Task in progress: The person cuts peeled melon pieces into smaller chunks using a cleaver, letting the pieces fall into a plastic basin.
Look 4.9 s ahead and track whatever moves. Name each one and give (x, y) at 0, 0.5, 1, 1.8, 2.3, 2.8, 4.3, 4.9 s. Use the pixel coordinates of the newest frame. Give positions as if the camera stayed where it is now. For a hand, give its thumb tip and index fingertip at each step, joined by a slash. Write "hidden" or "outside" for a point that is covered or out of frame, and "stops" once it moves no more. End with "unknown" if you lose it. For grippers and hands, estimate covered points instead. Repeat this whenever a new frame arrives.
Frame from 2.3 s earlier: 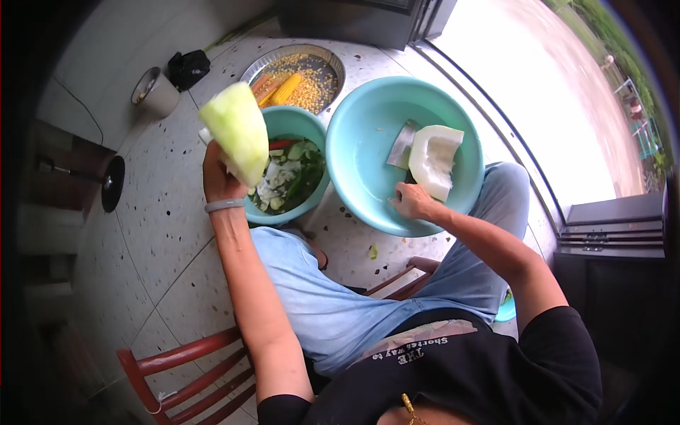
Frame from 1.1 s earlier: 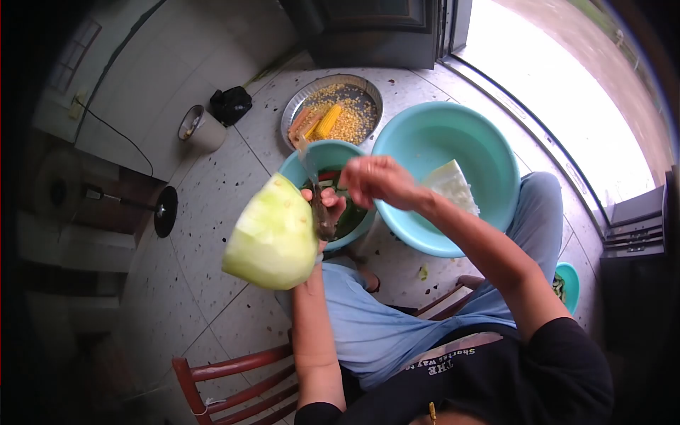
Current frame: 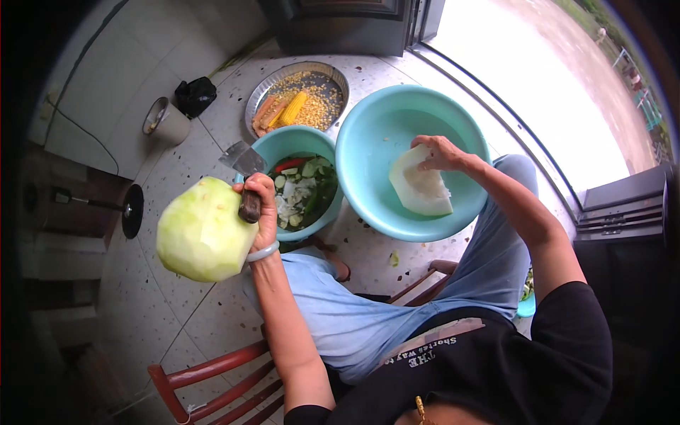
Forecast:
peeled melon half: (206, 229) (209, 219) (206, 223) (199, 229) (199, 225) (200, 224) (210, 213) (209, 211)
peeled melon half: (420, 182) (445, 160) (443, 155) (405, 174) stops
left hand: (234, 192)/(235, 191) (236, 186)/(242, 182) (233, 188)/(238, 186) (228, 191)/(231, 190) (228, 190)/(232, 189) (231, 189)/(233, 188) (236, 184)/(244, 179) (236, 184)/(242, 181)
right hand: (422, 165)/(414, 148) (446, 141)/(435, 122) (421, 190)/(411, 177) (425, 178)/(414, 171) (415, 192)/(408, 183) (387, 173)/(397, 177) (376, 199)/(370, 197) (388, 135)/(387, 132)

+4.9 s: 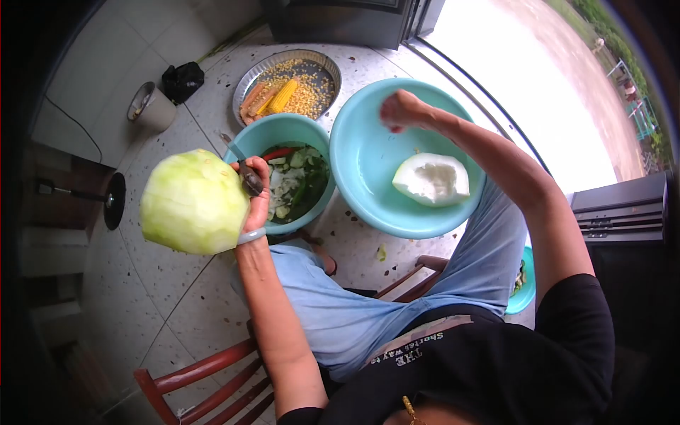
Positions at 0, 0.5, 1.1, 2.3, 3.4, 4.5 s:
cleaver: (238, 155) (250, 156) (237, 156) (410, 100) (467, 110) (416, 153)
peeled melon half: (194, 202) (203, 191) (193, 203) (404, 170) (395, 151) (397, 122)
left hand: (224, 173)/(231, 169) (229, 166)/(240, 159) (219, 173)/(229, 168) (401, 138)/(413, 136) (386, 137)/(369, 128) (378, 132)/(387, 128)
right hand: (386, 127)/(385, 124) (400, 156)/(396, 148) (355, 162)/(352, 165) (415, 135)/(409, 156) (472, 138)/(474, 125) (442, 165)/(441, 142)

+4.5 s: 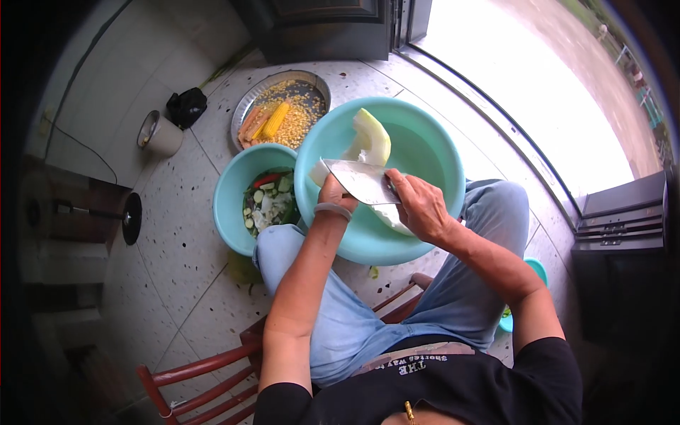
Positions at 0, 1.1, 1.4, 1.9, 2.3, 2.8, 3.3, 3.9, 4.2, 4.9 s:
cleaver: (364, 183) (375, 169) (433, 131) (415, 139) (402, 158) (388, 188) (385, 189) (389, 188) (389, 187) (423, 135)
peeled melon half: (361, 147) (358, 154) (361, 162) (361, 167) (358, 169) (360, 168) stops
left hand: (341, 160)/(352, 153) (348, 170)/(352, 162) (352, 168)/(336, 163) (366, 168)/(347, 157) (356, 174)/(334, 169) (358, 173)/(328, 167) (355, 173)/(326, 166) (356, 174)/(326, 165) stops
right hand: (396, 192)/(391, 169) (405, 190)/(400, 179) (429, 164)/(432, 159) (395, 152)/(399, 158) (417, 189)/(419, 184) (414, 208)/(415, 202) (413, 209)/(414, 202) (419, 211)/(418, 200) (419, 211)/(419, 202) (402, 184)/(419, 166)

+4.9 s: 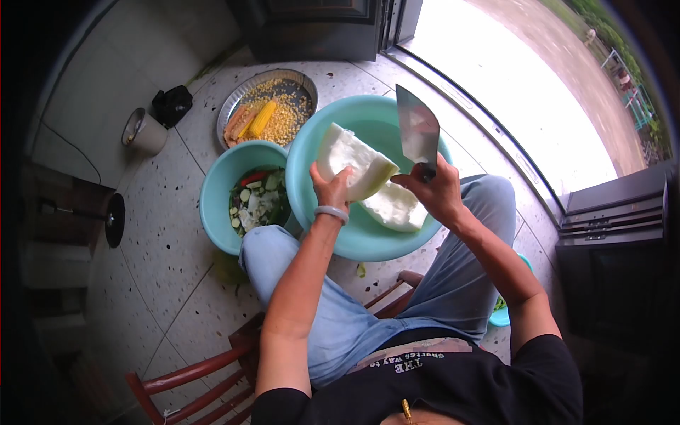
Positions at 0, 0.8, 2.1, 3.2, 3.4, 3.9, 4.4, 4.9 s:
cleaver: (419, 132) (377, 179) (376, 171) (376, 149) (376, 145) (369, 178) (364, 184) (354, 172)
peeled melon half: (354, 161) (346, 159) (358, 162) (379, 187) (350, 172) (342, 165) stops
left hand: (351, 167)/(320, 158) (342, 165)/(309, 156) (359, 171)/(329, 152) (374, 181)/(370, 166) (342, 165)/(334, 163) (337, 163)/(316, 160) (335, 165)/(319, 162) (335, 168)/(322, 163)
right hand: (398, 179)/(414, 161) (408, 199)/(404, 188) (406, 192)/(408, 192) (385, 171)/(389, 168) (392, 168)/(396, 168) (396, 203)/(398, 201) (391, 207)/(395, 203) (384, 196)/(387, 196)

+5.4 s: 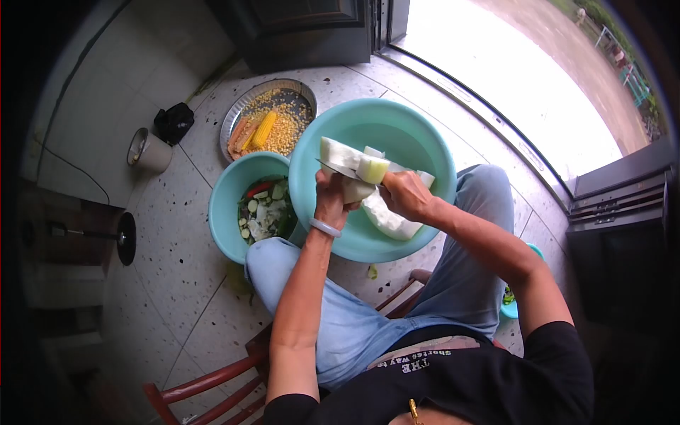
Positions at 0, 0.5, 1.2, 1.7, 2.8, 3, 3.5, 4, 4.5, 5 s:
cleaver: (346, 173) (363, 162) (410, 130) (410, 129) (449, 109) (425, 136) (373, 190) (371, 192) (368, 191) (359, 176)
peeled melon half: (354, 185) (362, 192) (338, 195) (373, 220) stops
peeled melon half: (394, 215) (394, 215) (394, 215) (415, 201) (388, 168) (358, 159) (348, 158) (342, 158) (339, 160) (341, 164)
left hand: (344, 163)/(353, 162) (351, 180)/(359, 169) (374, 216)/(363, 204) (401, 206)/(413, 190) (348, 167)/(343, 151) (333, 177)/(320, 158) (332, 169)/(305, 164) (332, 166)/(303, 164) (334, 168)/(302, 166) (342, 181)/(317, 164)
right hand: (383, 188)/(384, 186) (389, 176)/(392, 178) (420, 157)/(418, 155) (419, 155)/(421, 157) (443, 137)/(442, 142) (428, 167)/(431, 167) (398, 216)/(396, 197) (396, 212)/(393, 195) (395, 212)/(391, 198) (390, 194)/(391, 186)

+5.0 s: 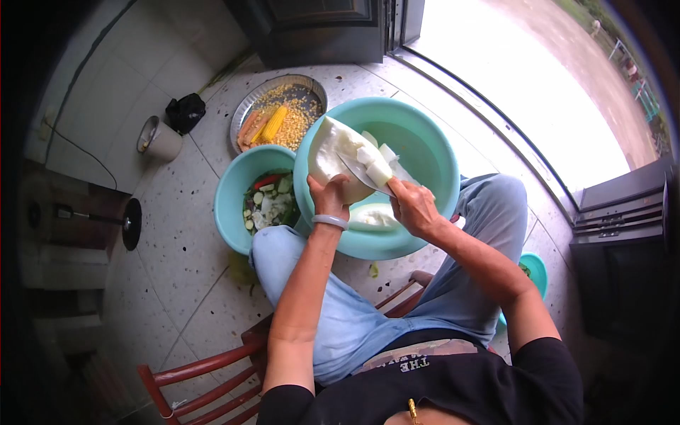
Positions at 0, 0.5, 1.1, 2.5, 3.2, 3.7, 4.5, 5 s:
cleaver: (363, 173) (355, 164) (382, 158) (344, 176) (393, 162) (434, 137) (432, 133) (451, 125)
peeled melon half: (344, 159) (356, 177) (334, 176) (347, 178) (326, 181) (339, 173) stops
left hand: (346, 177)/(323, 159) (351, 193)/(346, 176) (332, 176)/(328, 171) (349, 175)/(355, 171) (336, 183)/(320, 166) (335, 175)/(320, 146) (475, 361)/(492, 361) (397, 192)/(397, 176)
right hand: (393, 192)/(394, 184) (390, 185)/(388, 176) (395, 187)/(397, 185) (380, 194)/(381, 187) (402, 184)/(403, 183) (428, 160)/(430, 163) (426, 153)/(430, 159) (439, 148)/(443, 153)

